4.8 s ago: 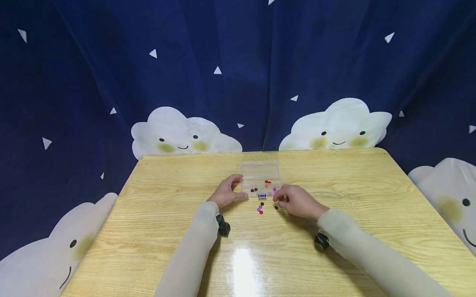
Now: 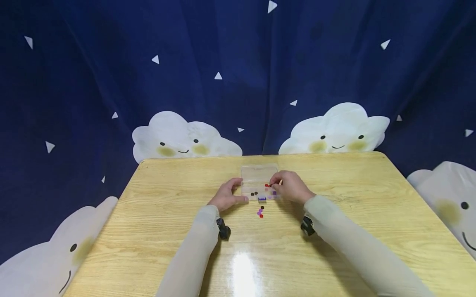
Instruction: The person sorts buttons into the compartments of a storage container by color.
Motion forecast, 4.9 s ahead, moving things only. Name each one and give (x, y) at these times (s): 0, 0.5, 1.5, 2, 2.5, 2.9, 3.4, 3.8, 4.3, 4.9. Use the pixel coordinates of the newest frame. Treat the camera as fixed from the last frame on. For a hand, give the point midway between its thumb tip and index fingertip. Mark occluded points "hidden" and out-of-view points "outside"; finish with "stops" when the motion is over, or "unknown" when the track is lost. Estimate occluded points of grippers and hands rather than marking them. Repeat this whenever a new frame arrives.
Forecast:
dark brown button: (270, 186) (262, 185) (253, 190) stops
right hand: (274, 186) (266, 186) (256, 188) (255, 188) (254, 189) (255, 188) (257, 191) (257, 200) (259, 209) (260, 211)

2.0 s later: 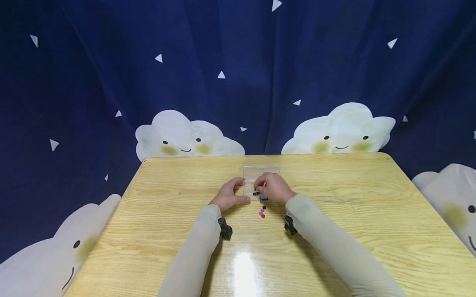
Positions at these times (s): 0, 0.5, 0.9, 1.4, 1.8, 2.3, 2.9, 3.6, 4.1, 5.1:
right hand: (257, 188) (256, 189) (257, 188) (259, 191) (259, 201) (261, 209) stops

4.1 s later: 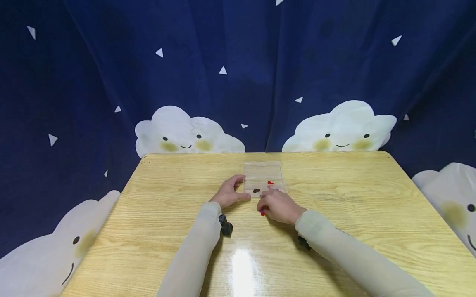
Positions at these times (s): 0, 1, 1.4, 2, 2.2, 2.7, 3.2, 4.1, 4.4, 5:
purple button: (261, 210) (261, 211) (261, 209) (265, 199) (269, 194) (273, 186) (277, 183) (278, 187) stops
right hand: (263, 210) (264, 210) (263, 209) (269, 198) (273, 193) (277, 186) (279, 183) (281, 186) stops

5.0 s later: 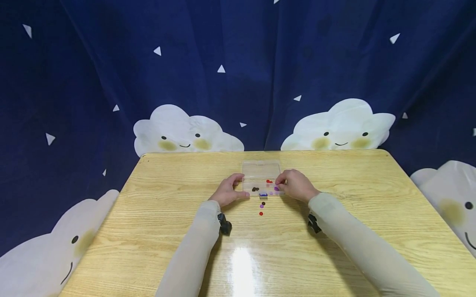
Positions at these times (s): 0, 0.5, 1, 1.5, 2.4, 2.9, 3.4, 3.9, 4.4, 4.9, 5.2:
dark brown button: (263, 203) (263, 203) (263, 203) (263, 203) (263, 202) (264, 204) (264, 204) (264, 202) (265, 199) (266, 191) (265, 188)
right hand: (279, 186) (275, 190) (267, 201) (267, 201) (266, 204) (267, 204) (267, 205) (268, 203) (268, 199) (269, 191) (269, 188)

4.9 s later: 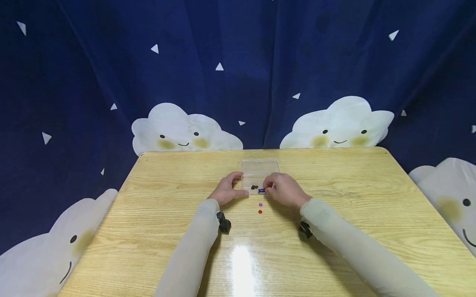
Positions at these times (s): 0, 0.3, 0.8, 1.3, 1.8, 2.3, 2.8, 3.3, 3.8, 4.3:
dark brown button: (265, 190) (264, 187) (262, 183) (260, 181) (258, 183) (255, 183) (256, 185) (256, 187) (256, 187) hidden
right hand: (268, 189) (268, 186) (266, 183) (263, 181) (261, 182) (259, 183) (259, 184) (260, 184) (260, 194) (259, 208)

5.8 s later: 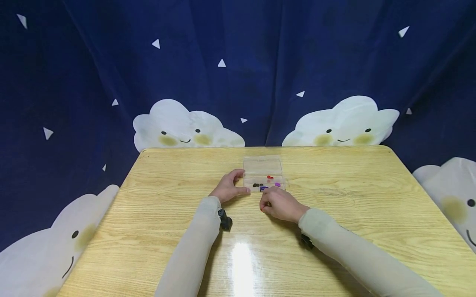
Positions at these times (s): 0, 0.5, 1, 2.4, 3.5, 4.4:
red button: (262, 210) (262, 209) (260, 206) (270, 182) (273, 173) (270, 175)
right hand: (264, 210) (263, 210) (262, 208) (273, 183) (275, 174) (273, 174)

